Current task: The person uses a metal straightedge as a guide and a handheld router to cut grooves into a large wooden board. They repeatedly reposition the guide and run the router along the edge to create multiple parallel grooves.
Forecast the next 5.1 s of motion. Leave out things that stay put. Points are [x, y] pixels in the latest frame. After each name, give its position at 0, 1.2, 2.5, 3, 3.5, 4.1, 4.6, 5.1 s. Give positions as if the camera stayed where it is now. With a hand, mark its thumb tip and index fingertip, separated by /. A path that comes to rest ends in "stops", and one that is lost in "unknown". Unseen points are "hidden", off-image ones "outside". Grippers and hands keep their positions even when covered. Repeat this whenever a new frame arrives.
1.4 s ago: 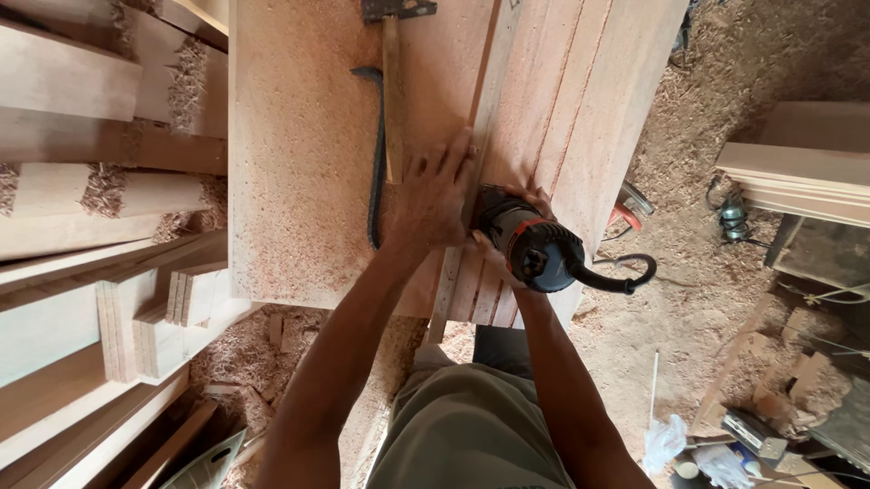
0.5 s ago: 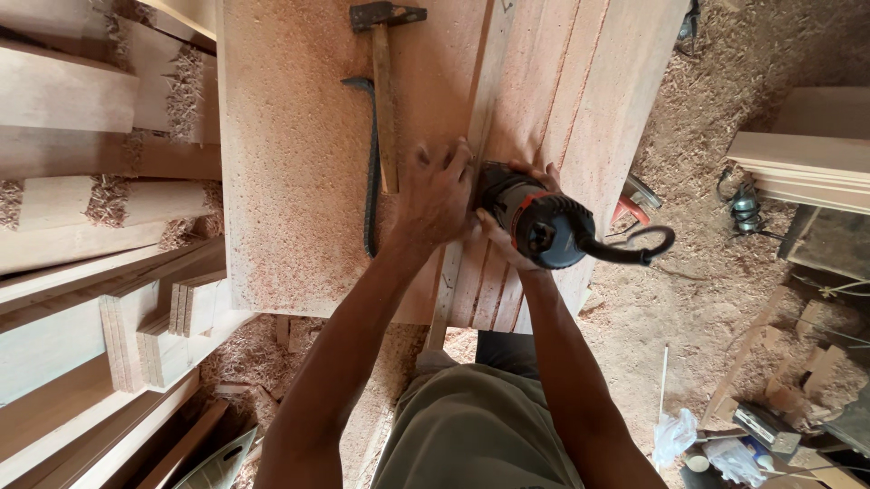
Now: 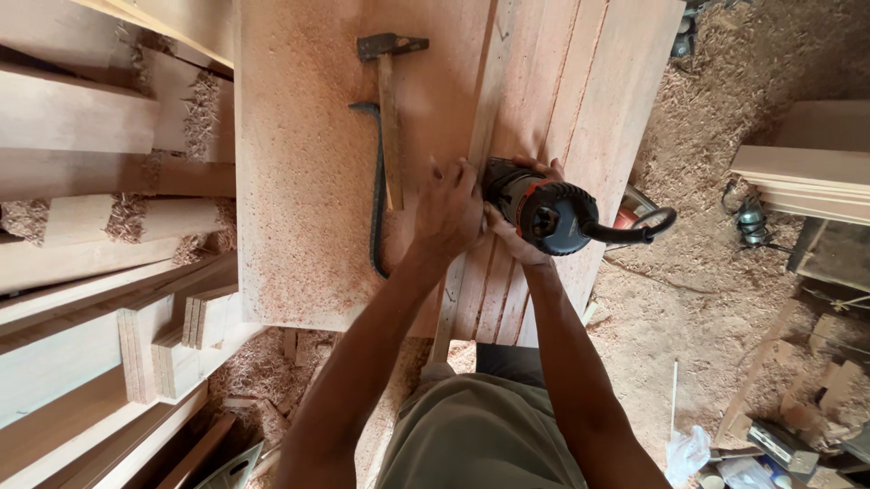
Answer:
black handheld router with orange ring: [538, 206] [531, 152] [545, 118] [537, 102] [537, 97] [538, 87] [539, 59] [536, 36]
wooden-handled hammer: [389, 111] [389, 111] [389, 111] [364, 92] [343, 64] stops
left hand: [483, 210]/[472, 183] [473, 165]/[451, 74] [475, 147]/[463, 85] [481, 125]/[450, 68] [477, 132]/[460, 0] [483, 119]/outside [486, 109]/[456, 4] [482, 85]/[449, 5]
right hand: [484, 205]/[535, 160] [475, 163]/[525, 111] [482, 120]/[520, 83] [478, 108]/[519, 64] [474, 99]/[515, 55] [471, 95]/[522, 42] [472, 72]/[513, 23] [473, 58]/[507, 7]

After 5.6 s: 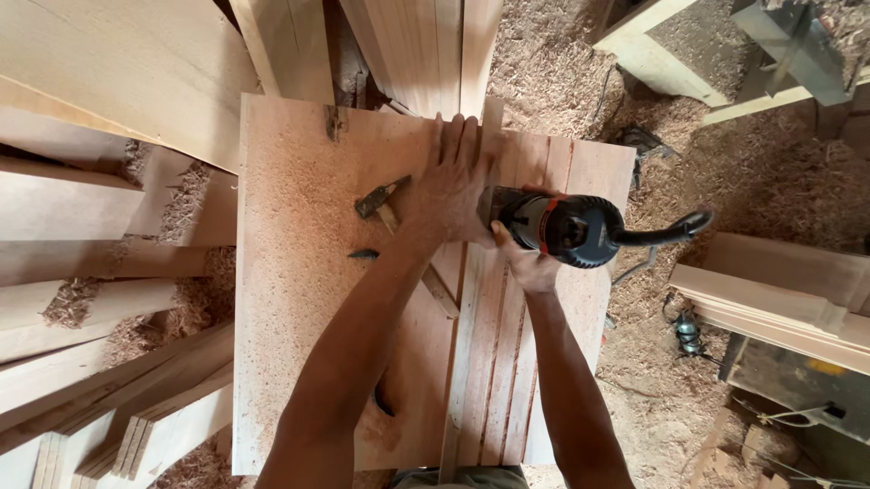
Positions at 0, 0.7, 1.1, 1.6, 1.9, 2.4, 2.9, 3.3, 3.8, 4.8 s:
black handheld router with orange ring: [559, 224] [560, 215] [559, 204] [562, 181] [567, 170] [564, 155] [559, 145] [546, 139] [532, 129] [453, 190]
left hand: [498, 256]/[495, 137] [504, 228]/[492, 144] [498, 214]/[494, 144] [499, 200]/[493, 150] [502, 187]/[494, 143] [502, 171]/[486, 146] [501, 180]/[483, 140] [495, 176]/[484, 125] [491, 175]/[477, 144] [428, 394]/[418, 356]
right hand: [494, 223]/[540, 193] [500, 210]/[546, 177] [502, 203]/[534, 173] [502, 184]/[543, 152] [501, 173]/[538, 140] [503, 162]/[540, 129] [508, 153]/[547, 117] [508, 154]/[549, 114] [512, 148]/[544, 122] [496, 197]/[569, 182]

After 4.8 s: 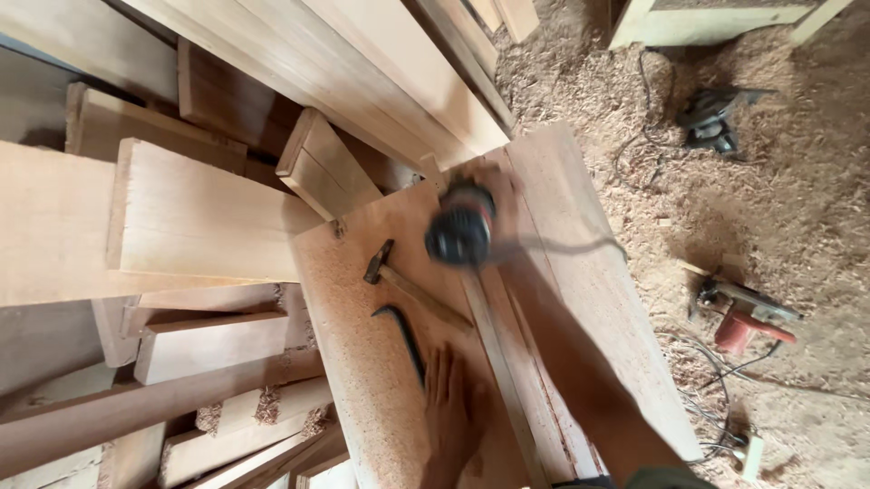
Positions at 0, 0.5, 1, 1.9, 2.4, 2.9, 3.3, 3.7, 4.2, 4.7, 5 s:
black handheld router with orange ring: [462, 224] [591, 385] outside [738, 346] [722, 271] [669, 275] [669, 275] [669, 275] hidden hidden hidden
dark blue steel crowbar: [412, 346] [412, 346] [412, 346] [412, 346] [412, 346] [412, 346] [412, 346] [412, 346] [517, 368] [586, 448] [658, 484]
left hand: [475, 381]/[456, 351] outside/[573, 481] outside [492, 314]/[444, 315] unknown
right hand: [442, 214]/[474, 182] [581, 391]/[630, 374] outside [743, 295]/[726, 295] [712, 226]/[697, 231] [716, 301]/[722, 324] [739, 320]/[735, 332] [799, 324]/[783, 321] [614, 446]/[613, 431] [601, 486]/[610, 457] [679, 486]/[684, 480]

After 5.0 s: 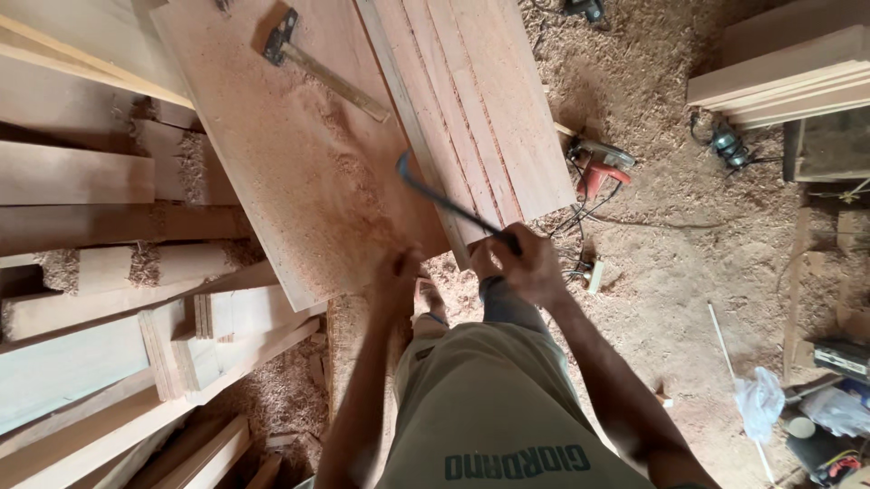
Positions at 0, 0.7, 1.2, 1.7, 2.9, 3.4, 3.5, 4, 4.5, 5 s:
dark blue steel crowbar: [455, 208] outside outside [319, 9] [428, 197] [463, 210] [466, 218] [470, 233] [465, 225] [525, 104]
left hand: [416, 253]/[419, 247] [358, 167]/[315, 143] [359, 164]/[307, 135] [357, 164]/[310, 136] [369, 136]/[329, 111] [409, 110]/[382, 64] [411, 107]/[383, 63] [411, 106]/[384, 60] [401, 105]/[374, 57] [330, 166]/[287, 148]
right hand: [491, 242]/[497, 239] outside [370, 20]/[377, 23] [373, 54]/[377, 40] [451, 238]/[479, 255] [478, 282]/[486, 272] [482, 293]/[485, 285] [483, 302]/[493, 293] [474, 292]/[482, 280] [517, 171]/[522, 167]

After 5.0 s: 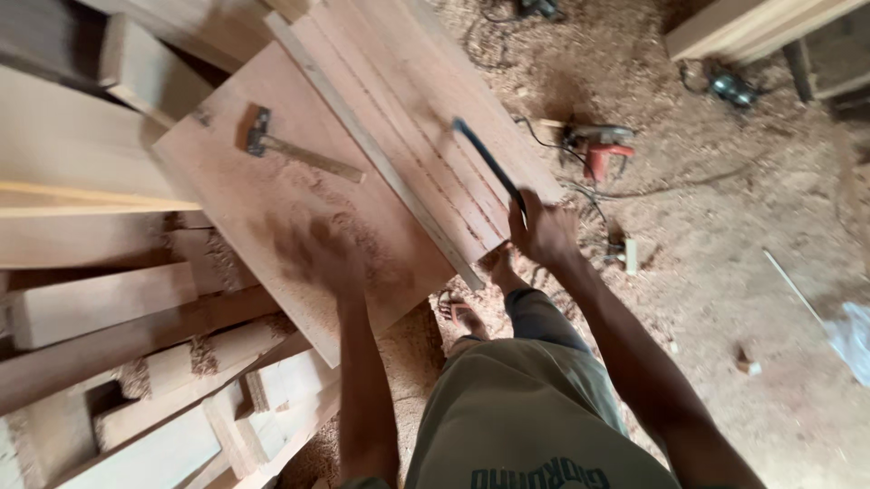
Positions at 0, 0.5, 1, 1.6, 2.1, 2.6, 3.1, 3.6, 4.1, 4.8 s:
long straightedge guide strip: [374, 152] [374, 152] [374, 152] [384, 171] [364, 175] [426, 185] [387, 186] [377, 192] [382, 200] [382, 199]
dark blue steel crowbar: [492, 163] [452, 110] [463, 120] stops
wooden-handled hammer: [299, 155] [299, 155] [299, 155] [304, 153] [275, 180] stops
left hand: [342, 231]/[300, 223] [325, 294]/[289, 316] [325, 295]/[285, 314] [346, 171]/[312, 154] [328, 181]/[311, 173] [411, 140]/[404, 125] [391, 174]/[367, 157] [372, 163]/[327, 145] stops
right hand: [515, 202]/[519, 195] [485, 134]/[516, 109] [521, 152]/[544, 135] [460, 286]/[464, 282] [455, 291]/[460, 284] [480, 271]/[479, 255] [465, 299]/[464, 275] [459, 302]/[458, 303] [462, 294]/[463, 287] [459, 293]/[463, 288]

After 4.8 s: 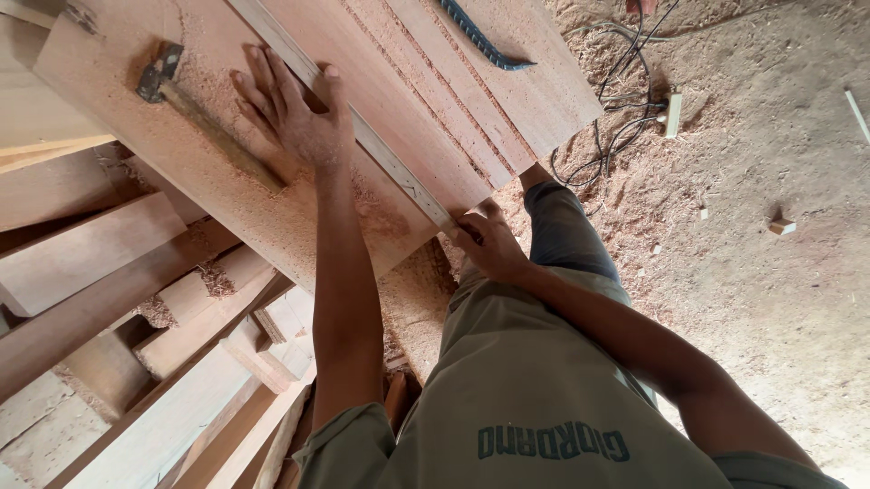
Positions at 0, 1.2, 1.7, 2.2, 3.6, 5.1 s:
long straightedge guide strip: [353, 122] [328, 89] [331, 89] [333, 88] [360, 126] [371, 130]
wooden-handled hammer: [208, 125] [208, 125] [208, 125] [208, 125] [294, 233] [454, 184]
left hand: [329, 71]/[270, 51] [331, 71]/[275, 54] [329, 69]/[277, 51] [330, 66]/[276, 48] [343, 68]/[285, 37] [331, 68]/[285, 43]
right hand: [454, 234]/[458, 225] [444, 235]/[442, 220] [444, 236]/[441, 220] [444, 234]/[446, 226] [404, 275]/[401, 263] [473, 192]/[482, 188]

